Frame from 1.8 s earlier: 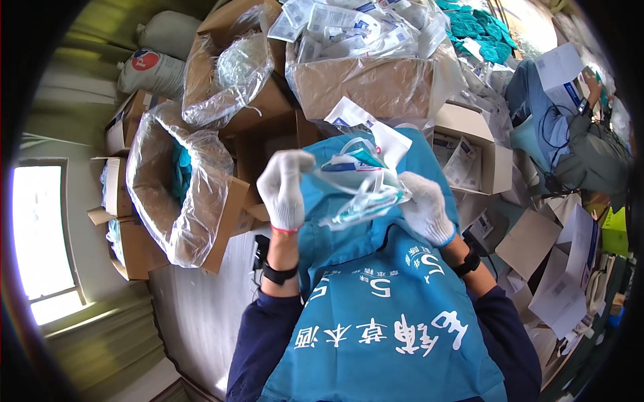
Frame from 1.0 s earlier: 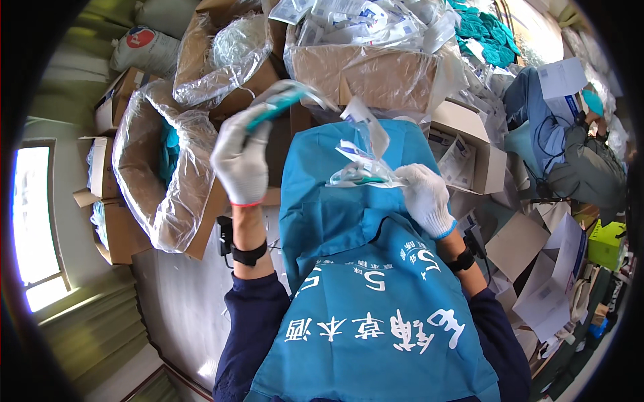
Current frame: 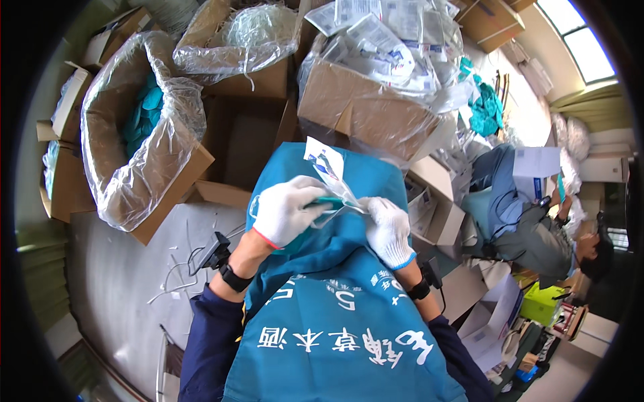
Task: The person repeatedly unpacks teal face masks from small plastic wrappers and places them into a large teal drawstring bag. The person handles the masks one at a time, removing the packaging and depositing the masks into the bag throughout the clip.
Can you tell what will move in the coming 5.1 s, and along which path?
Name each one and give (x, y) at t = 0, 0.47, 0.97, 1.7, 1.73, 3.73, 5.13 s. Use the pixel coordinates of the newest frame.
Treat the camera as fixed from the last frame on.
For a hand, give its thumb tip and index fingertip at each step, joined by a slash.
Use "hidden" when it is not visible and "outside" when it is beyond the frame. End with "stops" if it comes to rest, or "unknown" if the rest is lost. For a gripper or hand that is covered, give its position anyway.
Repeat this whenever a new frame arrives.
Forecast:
white printed mask wrappers, first bunch: (334, 179) (414, 56) (366, 46) stops
teal folded face mask: (298, 239) (264, 232) (281, 234) (342, 217) (343, 214) (334, 217) (318, 164)
teal folded face mask: (327, 203) (279, 177) (311, 184) (371, 155) (367, 160) (344, 197) (321, 159)
white elastic mask straps: hidden hidden hidden hidden hidden (370, 122) (342, 175)
left hand: (321, 207)/(324, 194) (275, 189)/(271, 176) (295, 186)/(294, 182) (324, 193)/(329, 189) (326, 192)/(331, 190) (332, 201)/(334, 192) (330, 161)/(327, 163)
right hand: (376, 212)/(366, 205) (424, 87)/(426, 82) (363, 156)/(347, 122) (397, 167)/(387, 157) (393, 170)/(382, 161) (398, 92)/(391, 95) (343, 150)/(341, 155)

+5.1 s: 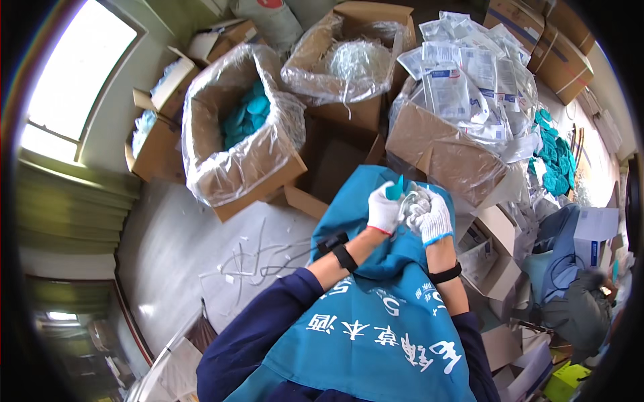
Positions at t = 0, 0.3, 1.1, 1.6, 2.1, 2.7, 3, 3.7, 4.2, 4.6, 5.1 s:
teal folded face mask: (394, 191) (389, 202) (231, 111) hidden hidden hidden hidden hidden hidden hidden hidden
teal folded face mask: (397, 187) (392, 198) (233, 104) hidden hidden hidden hidden hidden hidden hidden hidden
white elastic mask straps: (413, 205) (407, 179) (456, 225) (447, 227) (447, 208) (397, 239) (388, 278) (441, 248) (471, 227) (470, 231) (442, 223)
left hand: (405, 191)/(402, 191) (401, 211)/(400, 211) (238, 132)/(244, 133) (414, 224)/(425, 195) (424, 212)/(420, 229) (388, 253)/(393, 254) (366, 278)/(358, 276) (346, 162)/(335, 169) (467, 197)/(470, 222) (463, 227)/(458, 244) (433, 235)/(418, 244)
right hand: (418, 184)/(415, 187) (420, 168)/(419, 173) (459, 229)/(452, 228) (466, 202)/(455, 204) (463, 200)/(456, 194) (392, 248)/(404, 250) (386, 289)/(403, 292) (536, 218)/(533, 232) (524, 174)/(526, 201) (516, 174)/(516, 196) (451, 225)/(450, 227)

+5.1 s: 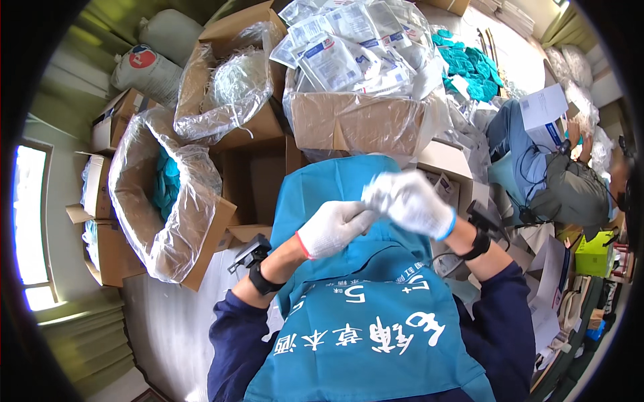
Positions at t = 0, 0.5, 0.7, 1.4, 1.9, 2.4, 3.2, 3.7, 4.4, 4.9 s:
white elastic mask straps: (372, 201) (386, 301) (418, 222) (271, 143) (219, 118) hidden hidden hidden hidden hidden
white printed mask wrappers, second bunch: hidden hidden hidden hidden hidden (445, 188) (445, 188) (443, 182) (480, 169) (408, 193)
left hand: (370, 217)/(361, 231) (326, 309)/(316, 309) (257, 238)/(259, 250) (345, 213)/(343, 203) (228, 139)/(228, 130) (288, 187)/(291, 192) (297, 199)/(298, 202) (297, 198)/(298, 201) (311, 191)/(311, 189) (375, 185)/(372, 180)
right hand: (382, 198)/(381, 201) (397, 305)/(405, 300) (426, 233)/(428, 234) (349, 201)/(339, 201) (393, 209)/(385, 214) (436, 215)/(431, 213) (432, 194)/(439, 196) (428, 187)/(438, 186) (473, 178)/(473, 174) (406, 184)/(405, 180)

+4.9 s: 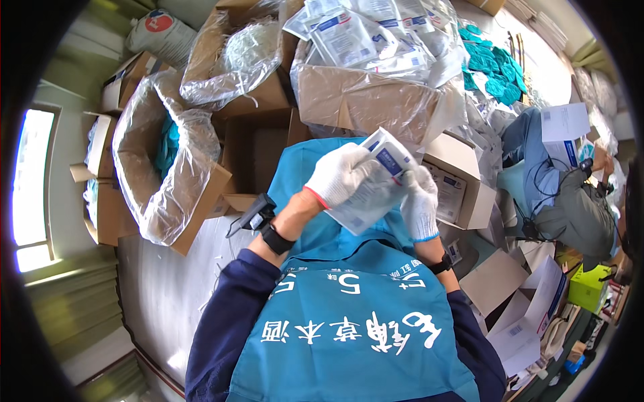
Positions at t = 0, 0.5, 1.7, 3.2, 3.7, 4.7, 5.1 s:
white printed mask wrappers, second bunch: (369, 183) (317, 206) (282, 243) (274, 187) (310, 193) (339, 178) (363, 137)
teal folded face mask: hidden hidden hidden (295, 133) (323, 159) (298, 245) (249, 228)
teal folded face mask: hidden hidden hidden (306, 149) (334, 199) (311, 198) (251, 174)
left hand: (371, 169)/(370, 163) (349, 192)/(348, 191) (319, 206)/(318, 208) (253, 156)/(266, 159) (295, 162)/(308, 163) (316, 204)/(313, 187) (238, 185)/(236, 175)
right hand: (406, 173)/(405, 169) (369, 187)/(366, 181) (323, 184)/(320, 182) (339, 216)/(332, 177) (371, 189)/(365, 174) (378, 194)/(370, 179) (402, 152)/(402, 144)

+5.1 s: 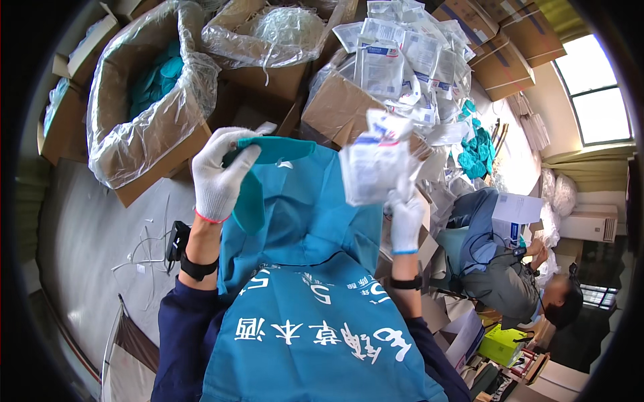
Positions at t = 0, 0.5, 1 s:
white printed mask wrappers, second bunch: (376, 163) (424, 92) (424, 92)
teal folded face mask: (249, 204) (268, 219) (291, 203)
teal folded face mask: (277, 150) (304, 173) (305, 172)
left hand: (257, 153)/(260, 143) (281, 166)/(286, 158) (283, 141)/(289, 152)
right hand: (394, 188)/(396, 181) (406, 150)/(409, 135) (312, 191)/(312, 174)

